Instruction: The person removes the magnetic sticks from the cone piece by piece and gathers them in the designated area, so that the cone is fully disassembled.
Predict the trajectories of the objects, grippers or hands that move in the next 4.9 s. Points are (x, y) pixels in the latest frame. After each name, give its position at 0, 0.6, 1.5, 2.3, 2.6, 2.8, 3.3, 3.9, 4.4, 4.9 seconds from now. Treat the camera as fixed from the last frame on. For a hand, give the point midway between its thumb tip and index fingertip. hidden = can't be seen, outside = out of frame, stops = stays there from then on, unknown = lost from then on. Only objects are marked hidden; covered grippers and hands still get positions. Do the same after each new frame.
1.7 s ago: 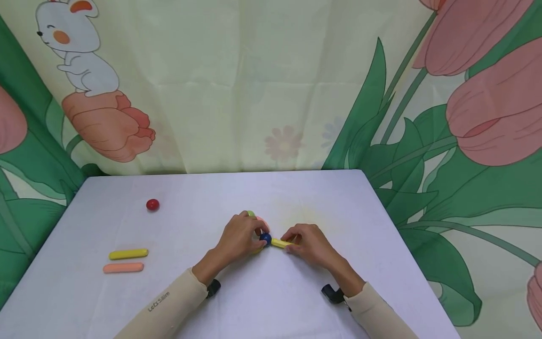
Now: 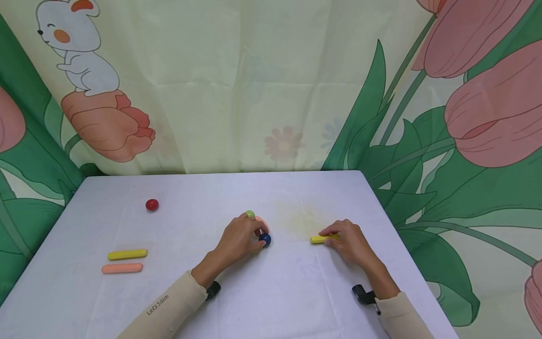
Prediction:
blue magnetic ball: (264, 240) (266, 239) (266, 239) (267, 228) (267, 224) (268, 223) (267, 222) (266, 220) (251, 216) (250, 216)
green magnetic ball: (249, 215) (249, 215) (249, 215) (245, 216) (239, 219) (239, 222) (238, 224) (238, 228) (234, 238) (235, 240)
green magnetic ball: hidden hidden (235, 241) (239, 243) (248, 247) (250, 248) (254, 251) (259, 249) (264, 241) (267, 240)
curved pink magnetic stick: (262, 221) (262, 221) (262, 221) (259, 219) (254, 216) (254, 217) (253, 219) (251, 218) (239, 221) (240, 221)
curved yellow magnetic stick: hidden hidden (238, 223) (236, 223) (235, 231) (238, 235) (239, 242) (242, 245) (248, 250) (251, 250)
curved yellow magnetic stick: hidden hidden (251, 249) (254, 247) (262, 243) (264, 244) (266, 243) (270, 238) (262, 222) (262, 222)
left hand: (268, 241) (269, 240) (237, 241) (242, 246) (247, 249) (247, 250) (240, 238) (238, 233) (238, 242) (241, 244)
right hand: (327, 240) (333, 236) (293, 237) (256, 248) (256, 249) (257, 250) (256, 251) (262, 250) (266, 242) (265, 243)

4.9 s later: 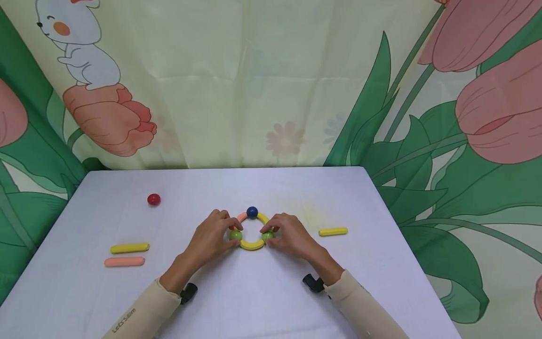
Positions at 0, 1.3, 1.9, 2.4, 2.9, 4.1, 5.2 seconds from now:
green magnetic ball: (236, 235) (237, 236) (234, 233) (230, 231) (226, 227) stops
green magnetic ball: (268, 236) hidden hidden (275, 223) stops
curved yellow magnetic stick: (252, 246) (249, 245) (262, 245) (279, 241) (285, 237) (282, 238) (286, 243)
curved yellow magnetic stick: (263, 218) (261, 216) (263, 212) (265, 211) (265, 210) (273, 212) hidden
left hand: (242, 240) (240, 240) (239, 237) (234, 234) (229, 229) (281, 221) (281, 220)
right hand: (266, 239) (247, 248) (262, 248) (274, 249) (278, 245) (285, 230) (286, 235)

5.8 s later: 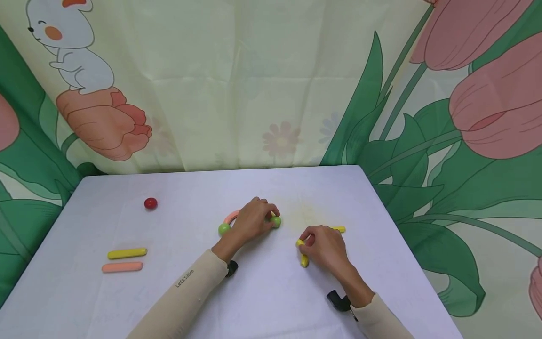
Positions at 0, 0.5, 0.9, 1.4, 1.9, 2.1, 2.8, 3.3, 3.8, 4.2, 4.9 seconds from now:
green magnetic ball: (224, 229) (224, 229) (224, 229) (224, 229) (224, 229) (225, 230) (225, 229) (224, 230) (223, 230) (223, 228) (212, 229)
left hand: (279, 221) (278, 222) (273, 221) (248, 218) (230, 226) (228, 227) (228, 230) (226, 231) (222, 231) (225, 230) (213, 230)
right hand: (304, 246) (309, 251) (306, 242) (284, 230) (255, 224) (246, 222) (229, 218) (233, 216) stops

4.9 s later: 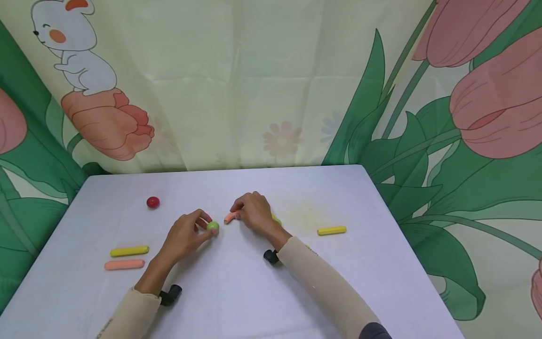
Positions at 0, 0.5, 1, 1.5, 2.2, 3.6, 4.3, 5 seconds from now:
green magnetic ball: (213, 227) (193, 218) (167, 207) (138, 200) (132, 207) stops
left hand: (214, 228) (194, 218) (169, 207) (138, 198) (128, 207) stops

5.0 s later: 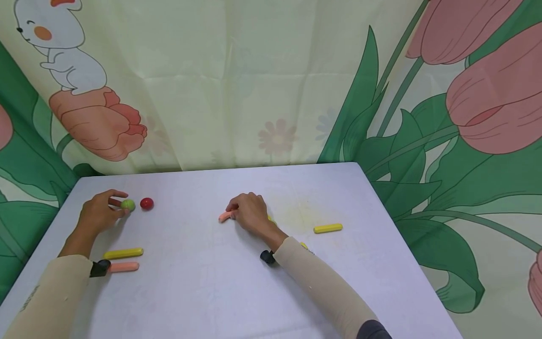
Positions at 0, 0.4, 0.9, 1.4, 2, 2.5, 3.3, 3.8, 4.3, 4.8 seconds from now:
left hand: (125, 206) (125, 207) (122, 205) (123, 210) (125, 213) (125, 213) (135, 206) (186, 210) (222, 217) (225, 218)
right hand: (231, 214) (231, 214) (231, 214) (231, 213) (231, 213) (231, 213) (231, 214) (237, 211) (246, 212) (247, 212)

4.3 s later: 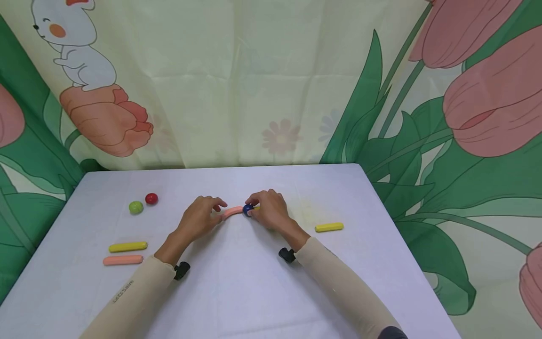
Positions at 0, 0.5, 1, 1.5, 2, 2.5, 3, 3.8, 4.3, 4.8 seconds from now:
blue magnetic ball: (248, 210) (249, 209) (253, 208) (258, 207) (262, 205) (264, 204) (264, 204) (259, 207) (254, 211) (247, 213)
green magnetic ball: hidden (273, 227) (275, 227) (280, 225) (284, 223) (286, 222) (286, 221) (284, 222) (280, 221) (276, 220)
curved pink magnetic stick: (232, 212) (233, 211) (236, 213) (245, 226) (267, 242) (284, 251) (295, 254) stops
curved yellow magnetic stick: (257, 207) (257, 208) hidden hidden hidden hidden (277, 201) (270, 206) (265, 209) (260, 210)
left hand: (226, 213) (229, 215) (233, 216) (243, 226) (265, 240) (283, 246) (295, 249) (280, 243) (255, 224) (246, 216)
right hand: (249, 209) (250, 209) (254, 210) (259, 208) (264, 205) (266, 205) (266, 205) (261, 207) (266, 210) (261, 212)

